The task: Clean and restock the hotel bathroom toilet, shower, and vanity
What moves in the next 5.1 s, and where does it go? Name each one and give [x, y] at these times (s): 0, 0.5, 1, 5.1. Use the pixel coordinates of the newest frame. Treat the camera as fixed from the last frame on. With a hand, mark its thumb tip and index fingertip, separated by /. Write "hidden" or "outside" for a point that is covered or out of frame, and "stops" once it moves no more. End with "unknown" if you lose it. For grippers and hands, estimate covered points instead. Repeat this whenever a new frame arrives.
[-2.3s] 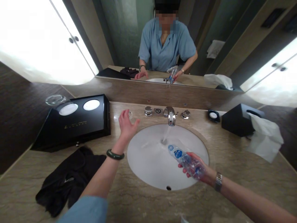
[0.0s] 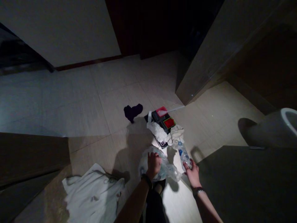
translucent plastic trash bag: [159, 167] [135, 137] hidden [137, 109]
left hand: [159, 161]/[160, 158] [100, 153]/[104, 155] unknown

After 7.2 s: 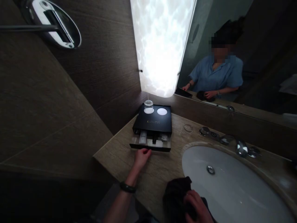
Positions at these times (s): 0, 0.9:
dark cleaning cloth: [179, 197] [161, 193]
black amenity box drawer: [151, 142] [149, 151]
left hand: [150, 148]/[150, 153] [143, 144]/[146, 143]
right hand: [188, 212]/[183, 204] [165, 145]/[160, 144]

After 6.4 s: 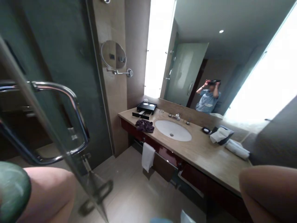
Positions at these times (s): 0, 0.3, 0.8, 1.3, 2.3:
dark cleaning cloth: [145, 126] [145, 126] [146, 124] [202, 154] [189, 119]

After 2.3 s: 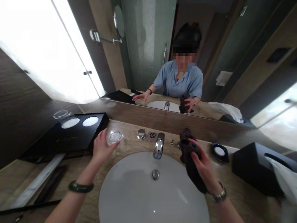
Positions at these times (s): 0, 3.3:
dark cleaning cloth: [191, 158] [149, 152]
clear drinking glass: [115, 138] [107, 139]
right hand: [187, 153]/[185, 144] [148, 145]/[143, 142]

